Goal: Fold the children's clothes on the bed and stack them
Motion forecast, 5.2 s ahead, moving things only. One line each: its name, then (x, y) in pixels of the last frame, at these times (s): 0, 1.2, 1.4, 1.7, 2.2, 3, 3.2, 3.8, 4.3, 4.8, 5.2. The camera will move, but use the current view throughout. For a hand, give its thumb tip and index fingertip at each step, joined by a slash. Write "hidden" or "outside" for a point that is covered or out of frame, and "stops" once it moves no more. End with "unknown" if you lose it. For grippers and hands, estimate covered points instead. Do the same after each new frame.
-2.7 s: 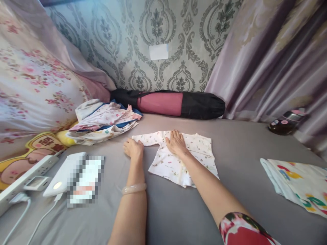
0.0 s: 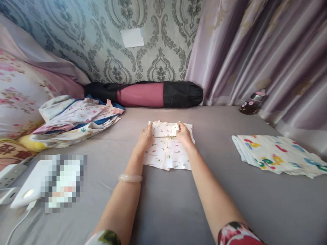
white patterned baby shirt: (168, 145) (166, 145) (168, 146) (166, 146) (168, 145) (169, 145) (168, 144) (168, 145) (167, 149) (167, 147) (169, 135)
left hand: (151, 135)/(152, 123) (144, 137)/(145, 131) (156, 131)/(158, 126) (165, 132)/(163, 126) (163, 129)/(161, 126) (160, 139)/(158, 130) (157, 142)/(155, 133) (143, 151)/(138, 144) (137, 167)/(144, 155) (141, 156)/(149, 153) (149, 134)/(151, 132)
right hand: (178, 132)/(177, 123) (177, 133)/(174, 126) (170, 131)/(169, 125) (167, 135)/(165, 128) (168, 129)/(169, 127) (180, 137)/(181, 128) (181, 140)/(182, 132) (194, 150)/(195, 144) (197, 173)/(188, 158) (196, 162)/(182, 157) (196, 143)/(186, 136)

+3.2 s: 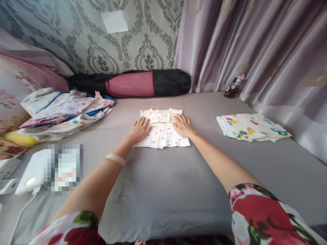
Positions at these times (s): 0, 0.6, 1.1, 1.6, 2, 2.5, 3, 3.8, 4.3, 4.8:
white patterned baby shirt: (161, 129) (161, 129) (160, 131) (160, 130) (161, 119) (161, 114) (162, 118) stops
left hand: (150, 127)/(148, 120) (138, 136)/(133, 131) (134, 149)/(140, 140) (137, 139)/(144, 137) (142, 119)/(144, 118) (144, 110)/(146, 109) (142, 115)/(142, 107) (145, 113)/(145, 113) (159, 116)/(160, 114) (159, 117)/(159, 112)
right hand: (173, 124)/(174, 117) (185, 131)/(186, 127) (187, 148)/(180, 138) (186, 140)/(174, 137) (186, 124)/(176, 118) (181, 112)/(176, 108) (182, 112)/(181, 110) (183, 111)/(183, 110) (161, 117)/(158, 112) (161, 117)/(159, 112)

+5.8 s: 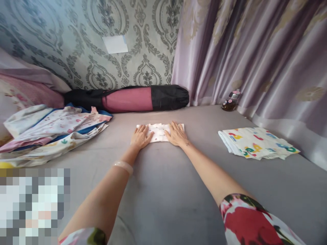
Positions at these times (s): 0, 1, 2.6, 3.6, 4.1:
left hand: (153, 133)/(149, 126) (141, 127)/(141, 124) (141, 126)/(143, 123) (151, 133)/(150, 127) (152, 132)/(149, 126)
right hand: (165, 131)/(169, 124) (158, 130)/(160, 124) (147, 127)/(149, 122) (164, 130)/(164, 125) (169, 128)/(170, 123)

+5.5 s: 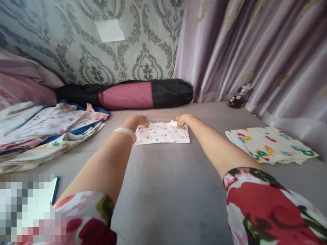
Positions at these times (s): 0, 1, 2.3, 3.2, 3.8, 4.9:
white patterned baby shirt: (162, 133) (165, 143) (165, 158) stops
right hand: (175, 129)/(175, 124) (196, 142)/(188, 141) (171, 154)/(165, 147) (167, 158)/(163, 145) (166, 156)/(163, 144) (175, 155)/(174, 143)

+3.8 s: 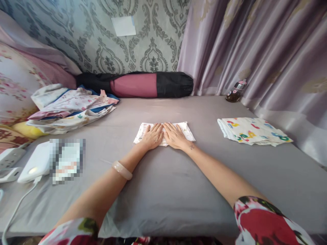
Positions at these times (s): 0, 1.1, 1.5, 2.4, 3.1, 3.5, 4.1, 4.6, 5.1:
left hand: (162, 132)/(163, 125) (160, 134)/(156, 126) (157, 132)/(155, 125) (157, 133)/(155, 125) (145, 129)/(147, 123) (140, 129)/(143, 124) (136, 129)/(139, 124) (138, 129)/(141, 124) (156, 134)/(158, 128)
right hand: (165, 133)/(163, 125) (173, 132)/(173, 124) (174, 132)/(174, 124) (174, 131)/(176, 123) (163, 130)/(164, 123) (160, 130)/(162, 123) (153, 131)/(155, 124) (145, 133)/(147, 125) (160, 131)/(160, 124)

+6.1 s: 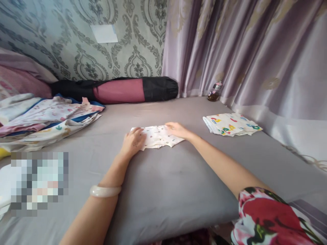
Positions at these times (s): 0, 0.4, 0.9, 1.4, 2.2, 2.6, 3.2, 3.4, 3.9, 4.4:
white patterned baby shirt: (156, 137) (155, 136) (154, 137) (185, 129) (239, 117) (236, 121) (230, 123) stops
left hand: (144, 135)/(144, 130) (133, 134)/(129, 137) (137, 135)/(131, 136) (173, 119)/(168, 121) (224, 115)/(221, 118) (223, 120)/(219, 122) (217, 123)/(212, 119) (222, 126)/(219, 121) (224, 129)/(221, 124) (224, 129)/(219, 124)
right hand: (168, 129)/(164, 126) (177, 129)/(179, 132) (174, 132)/(176, 134) (202, 125)/(203, 125) (262, 108)/(265, 107) (261, 109)/(260, 108) (251, 118)/(252, 116) (243, 114)/(242, 114) (239, 114)/(236, 114) (229, 115)/(229, 116)

